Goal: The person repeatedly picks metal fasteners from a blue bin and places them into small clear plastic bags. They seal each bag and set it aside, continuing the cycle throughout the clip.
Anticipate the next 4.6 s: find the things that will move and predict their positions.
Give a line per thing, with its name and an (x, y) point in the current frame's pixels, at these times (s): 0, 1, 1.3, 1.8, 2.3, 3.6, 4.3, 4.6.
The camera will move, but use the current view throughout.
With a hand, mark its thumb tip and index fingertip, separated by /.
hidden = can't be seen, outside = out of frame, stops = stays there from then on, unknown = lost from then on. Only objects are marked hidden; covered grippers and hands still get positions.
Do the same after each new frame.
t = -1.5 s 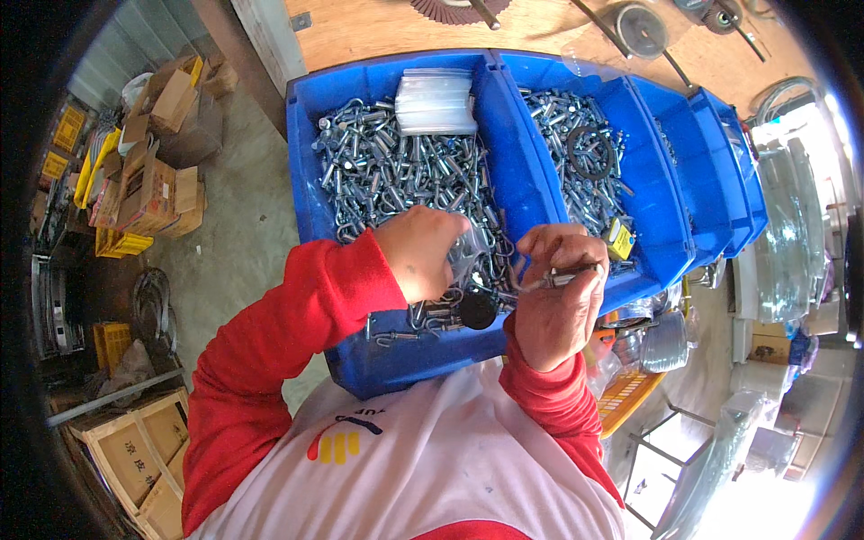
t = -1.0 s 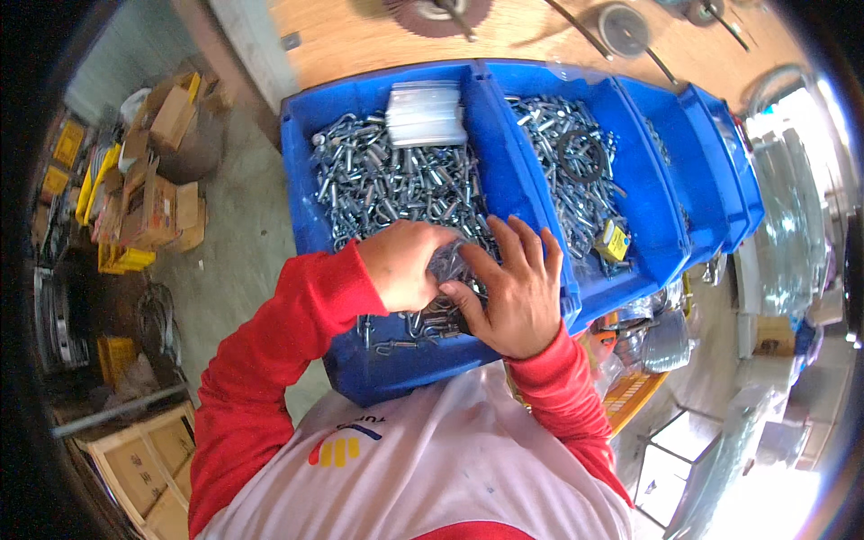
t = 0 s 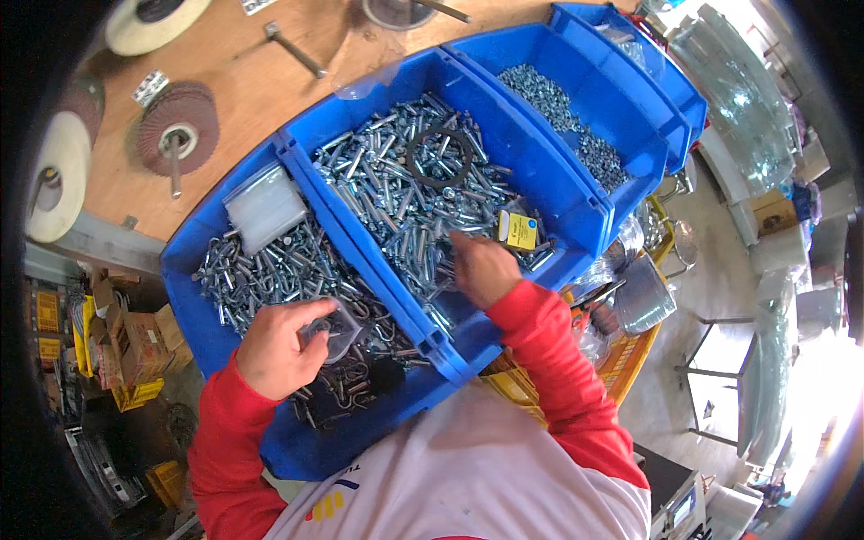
small clear zip bag: (337, 329) (347, 306) (339, 311) (326, 316) (325, 313) (345, 309) (344, 312) (333, 314)
straight metal bolts: hidden (378, 319) (319, 316) hidden hidden hidden hidden hidden
left hand: (320, 338)/(330, 310) (345, 325)/(347, 285) (342, 325)/(346, 279) (318, 329)/(319, 287) (311, 325)/(313, 288) (334, 326)/(343, 288) (335, 322)/(342, 282) (332, 323)/(334, 293)
right hand: (463, 260)/(456, 236) (391, 316)/(386, 297) (329, 324)/(315, 302) (613, 175)/(615, 175) (565, 184)/(564, 177) (349, 290)/(343, 277) (305, 302)/(316, 271) (298, 278)/(314, 270)

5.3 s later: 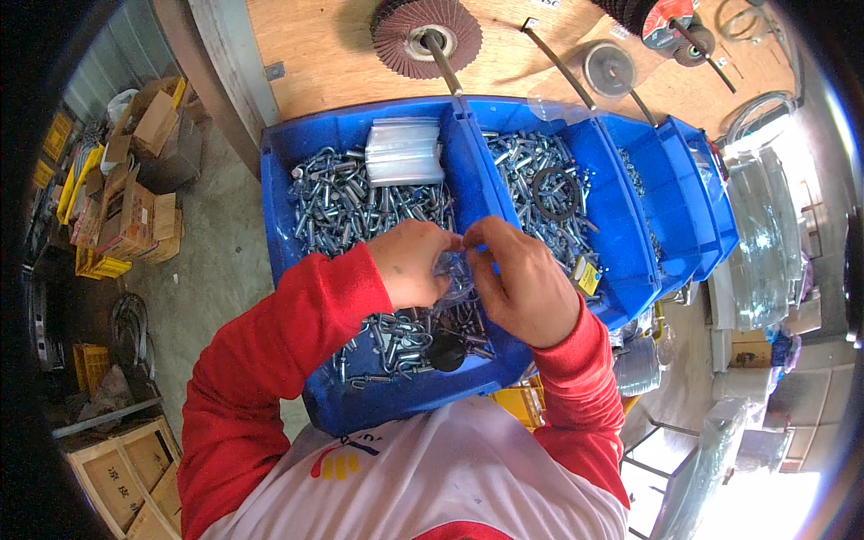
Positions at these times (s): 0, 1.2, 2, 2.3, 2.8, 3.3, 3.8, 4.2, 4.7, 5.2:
small clear zip bag: (455, 275) (545, 321) (582, 354) (589, 354) (578, 349) (552, 369) (529, 369) (523, 365) (631, 310) hidden
left hand: (444, 283)/(458, 251) (539, 320)/(544, 298) (553, 338)/(553, 342) (535, 334)/(533, 337) (541, 323)/(536, 316) (546, 347)/(548, 350) (520, 351)/(523, 351) (492, 339)/(480, 334) (533, 290)/(522, 263) (430, 233)/(421, 222)
right hand: (479, 269)/(476, 247) (561, 304)/(605, 275) (624, 327)/(630, 329) (649, 340)/(645, 339) (648, 346)/(638, 338) (560, 371)/(583, 345) (539, 362)/(549, 357) (562, 371)/(569, 369) (691, 294)/(688, 295) (722, 217)/(717, 219)

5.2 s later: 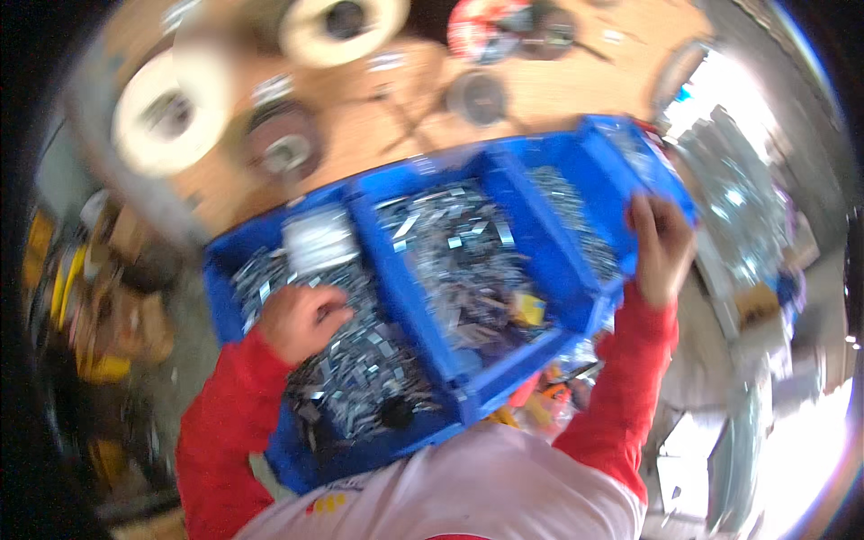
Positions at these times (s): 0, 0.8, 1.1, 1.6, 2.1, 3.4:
small clear zip bag: hidden hidden (358, 338) (388, 378) (385, 374) (353, 388)
left hand: (344, 311)/(339, 302) (304, 214)/(300, 208) (315, 307)/(314, 325) (353, 337)/(351, 381) (357, 334)/(359, 362) (359, 420)/(357, 425)
right hand: (638, 204)/(635, 207) (385, 361)/(400, 351) (372, 396)/(409, 323) (435, 406)/(396, 378) (400, 397)/(395, 404) (360, 414)/(373, 419)

